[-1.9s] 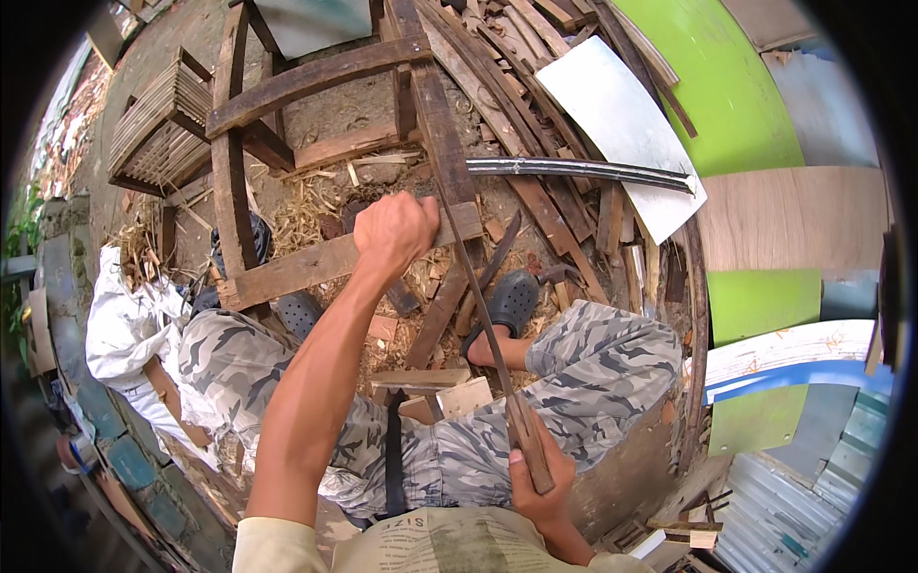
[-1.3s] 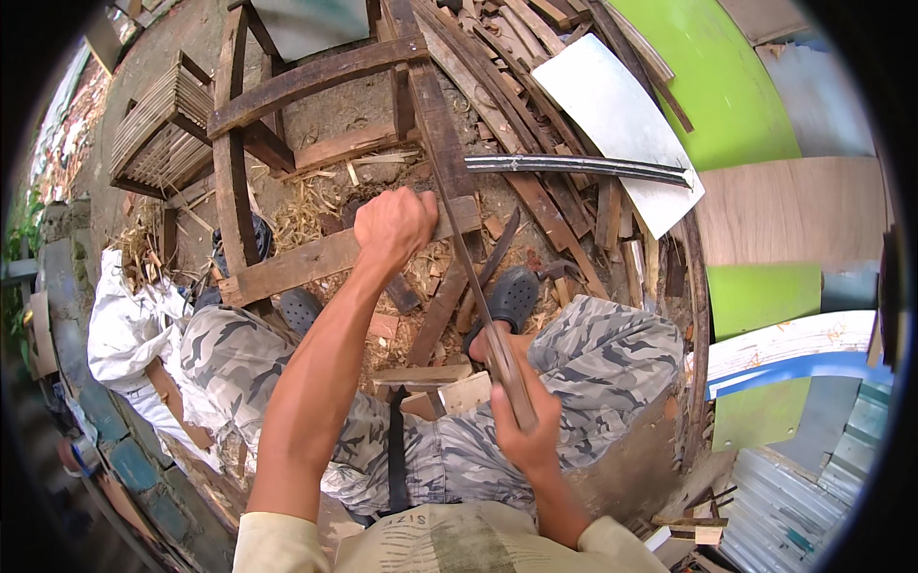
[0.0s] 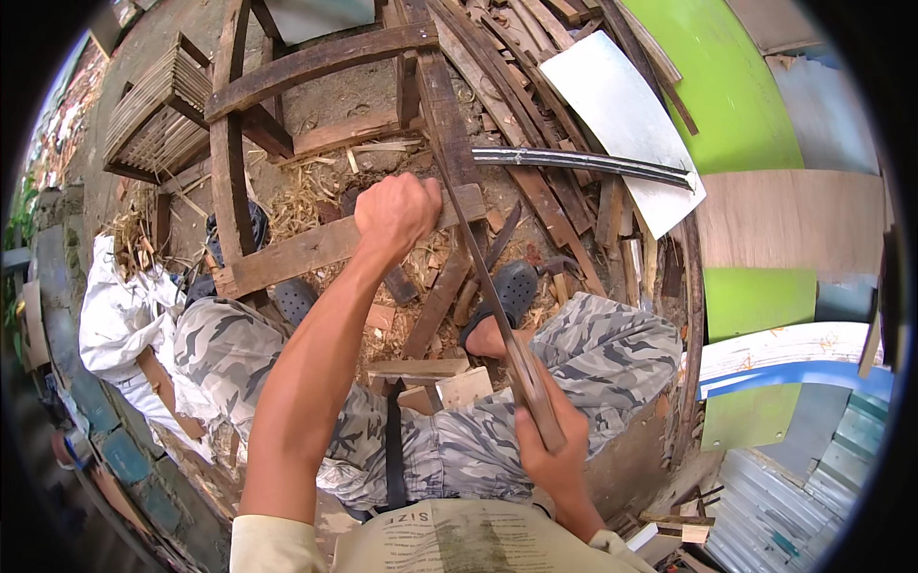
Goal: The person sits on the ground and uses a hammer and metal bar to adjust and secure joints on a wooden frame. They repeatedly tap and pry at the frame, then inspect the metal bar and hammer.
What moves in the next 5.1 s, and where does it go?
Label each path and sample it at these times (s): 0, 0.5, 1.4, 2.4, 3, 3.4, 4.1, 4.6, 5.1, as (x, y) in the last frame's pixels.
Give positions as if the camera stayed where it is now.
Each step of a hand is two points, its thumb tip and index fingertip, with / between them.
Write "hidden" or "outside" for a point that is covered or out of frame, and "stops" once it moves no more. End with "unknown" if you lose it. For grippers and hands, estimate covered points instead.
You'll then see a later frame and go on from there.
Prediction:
hand saw with wooden handle: (486, 284) (476, 280) (459, 196) (456, 198) (460, 209) (460, 198) (472, 251) (466, 229) (463, 210)
right hand: (523, 410)/(536, 355) (512, 405)/(521, 350) (483, 297)/(491, 253) (475, 298)/(490, 250) (482, 314)/(494, 266) (483, 295)/(493, 247) (495, 367)/(505, 322) (486, 338)/(501, 292) (478, 301)/(492, 254)

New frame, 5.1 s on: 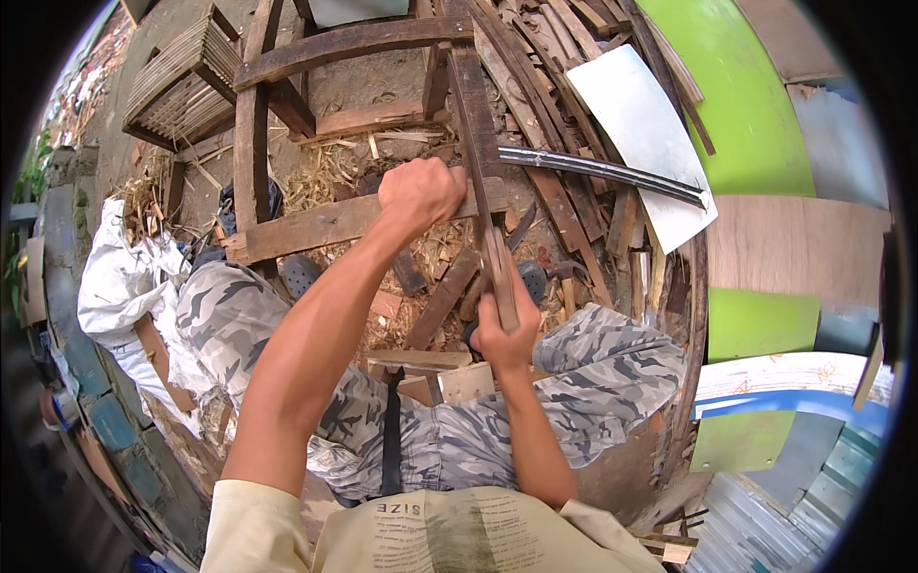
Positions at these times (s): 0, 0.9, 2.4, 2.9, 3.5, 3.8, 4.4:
hand saw with wooden handle: (482, 203) (483, 214) (488, 259) (491, 279) (480, 181) (479, 211) (485, 209)
left hand: (455, 170)/(432, 197) (455, 173)/(433, 198) (450, 169)/(428, 197) (447, 171)/(427, 198) (442, 216)/(437, 170) (428, 227)/(429, 198) (427, 212)/(423, 191)
right hand: (489, 295)/(507, 249) (490, 302)/(504, 259) (510, 388)/(522, 340) (512, 408)/(524, 365) (488, 273)/(501, 229) (484, 304)/(504, 256) (488, 305)/(506, 255)

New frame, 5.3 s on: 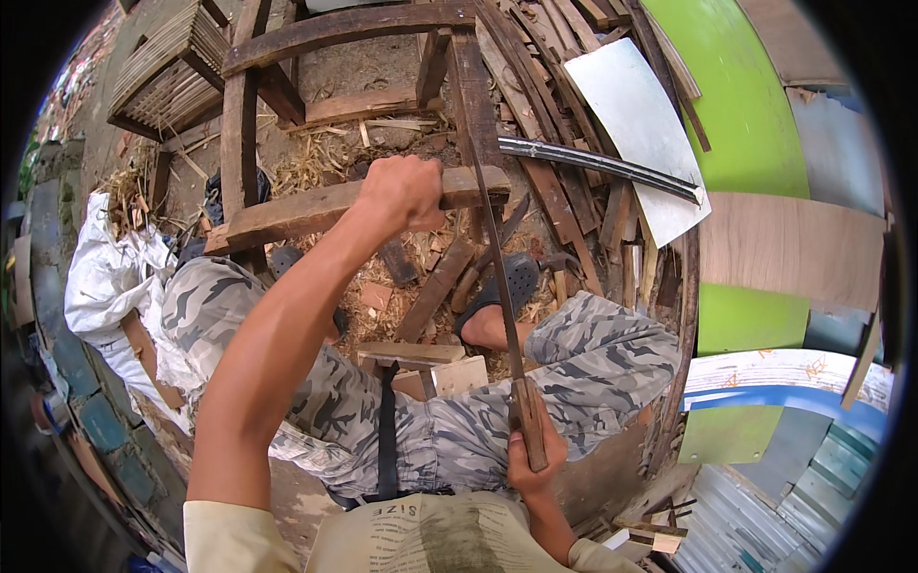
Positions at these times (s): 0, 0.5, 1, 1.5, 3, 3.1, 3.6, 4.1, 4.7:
hand saw with wooden handle: (506, 301) (504, 302) (501, 281) (499, 275) (493, 185) (496, 232) (499, 240) (506, 226) (493, 198)
short brown wooden plank: (353, 202) (354, 200) (354, 200) (354, 199) (351, 190) (345, 193) (345, 181) (355, 192) (359, 197)
left hand: (421, 205)/(417, 189) (419, 205)/(410, 193) (423, 204)/(413, 189) (420, 203)/(409, 194) (419, 190)/(404, 185) (416, 188)/(400, 185) (414, 182)/(397, 176) (430, 197)/(415, 187) (426, 189)/(422, 171)
right hand: (519, 424)/(537, 379) (514, 426)/(533, 381) (513, 412)/(532, 367) (511, 406)/(531, 361) (499, 274)/(512, 228) (507, 342)/(525, 291) (512, 356)/(531, 302) (528, 337)/(540, 284) (508, 311)/(521, 261)

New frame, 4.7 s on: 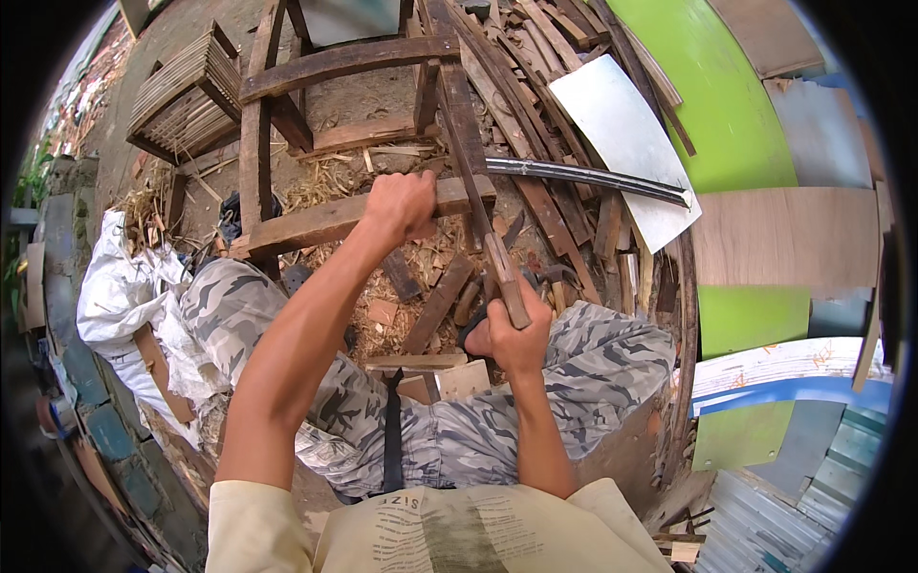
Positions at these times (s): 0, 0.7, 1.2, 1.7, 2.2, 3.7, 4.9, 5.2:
hand saw with wooden handle: (478, 208) (477, 237) (477, 220) (477, 208) (476, 213) (476, 238) (475, 212) (486, 231)
left hand: (420, 207)/(415, 191) (432, 229)/(421, 191) (430, 225)/(422, 197) (426, 213)/(424, 195) (428, 224)/(423, 195) (422, 213)/(417, 192) (425, 209)/(422, 188) (431, 207)/(427, 186)
right hand: (498, 309)/(507, 263) (485, 330)/(503, 287) (481, 311)/(497, 267) (487, 293)/(497, 253) (492, 301)/(494, 264) (496, 347)/(502, 305) (499, 313)/(504, 269) (511, 328)/(519, 283)

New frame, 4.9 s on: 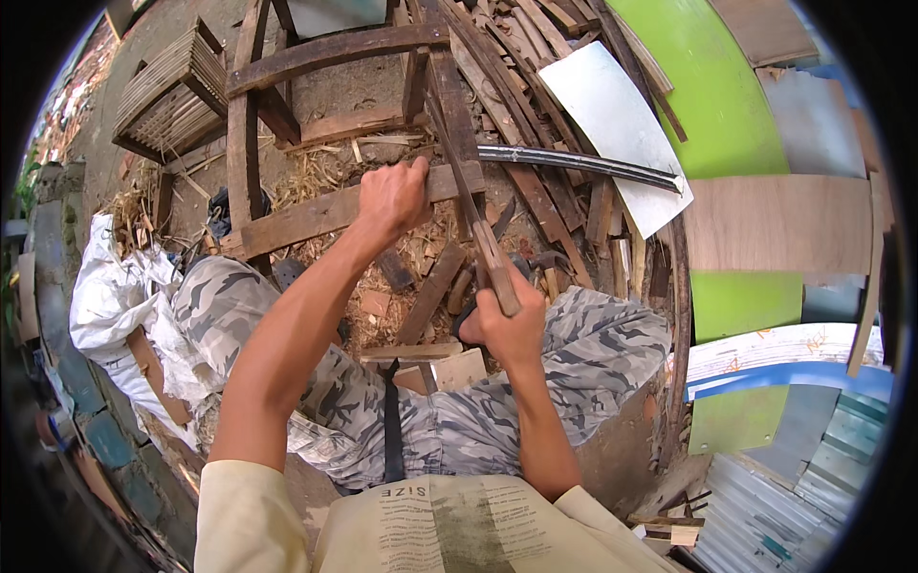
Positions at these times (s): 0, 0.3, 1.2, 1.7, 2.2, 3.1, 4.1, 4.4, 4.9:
hand saw with wooden handle: (468, 201) (480, 219) (478, 297) (478, 283) (471, 251) (466, 210) (467, 198) (467, 216) (466, 212)
short brown wooden plank: (351, 206) (353, 208) (351, 212) (351, 217) (350, 221) (341, 184) (342, 180) stops
left hand: (416, 199)/(412, 178) (422, 197)/(418, 176) (409, 204)/(404, 181) (415, 214)/(409, 189) (417, 216)/(411, 193) (409, 181)/(401, 156) (407, 171)/(401, 147) stops
right hand: (495, 301)/(498, 257) (508, 316)/(514, 271) (501, 398)/(513, 356) (496, 402)/(508, 361) (495, 371)/(503, 333) (492, 327)/(505, 281) (489, 300)/(496, 256) (488, 331)/(497, 286) (493, 317)/(499, 272)

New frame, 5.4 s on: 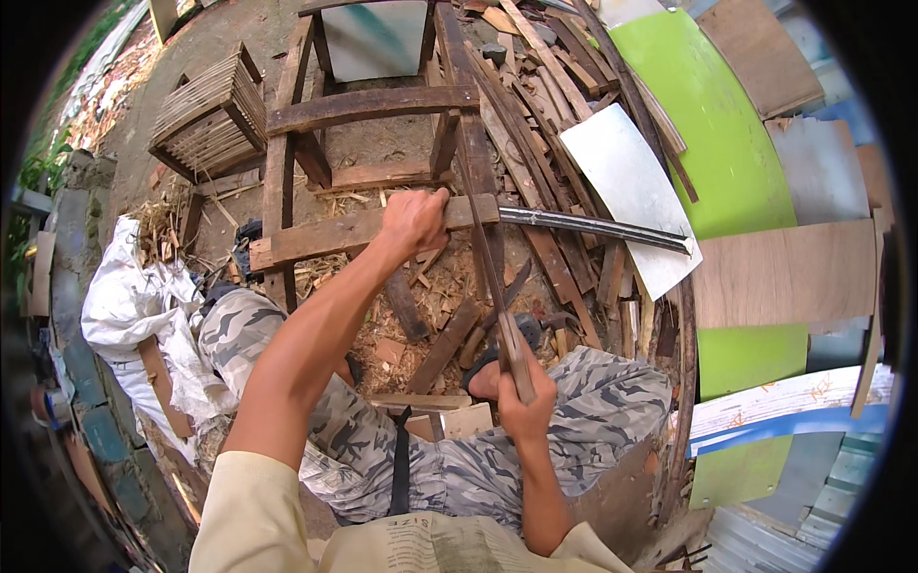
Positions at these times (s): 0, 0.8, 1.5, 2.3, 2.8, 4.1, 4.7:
hand saw with wooden handle: (491, 272) (487, 322) (479, 256) (486, 298) (485, 286) (486, 285) (479, 251)
left hand: (435, 231)/(432, 207) (424, 230)/(421, 208) (429, 232)/(418, 209) (429, 238)/(416, 225) (426, 235)/(415, 229) (437, 235)/(433, 219) (439, 241)/(430, 215)
right hand: (508, 373)/(516, 331) (507, 440)/(519, 399) (490, 353)/(504, 313) (498, 405)/(508, 367) (499, 394)/(510, 354) (497, 386)/(507, 343) (482, 343)/(501, 301)

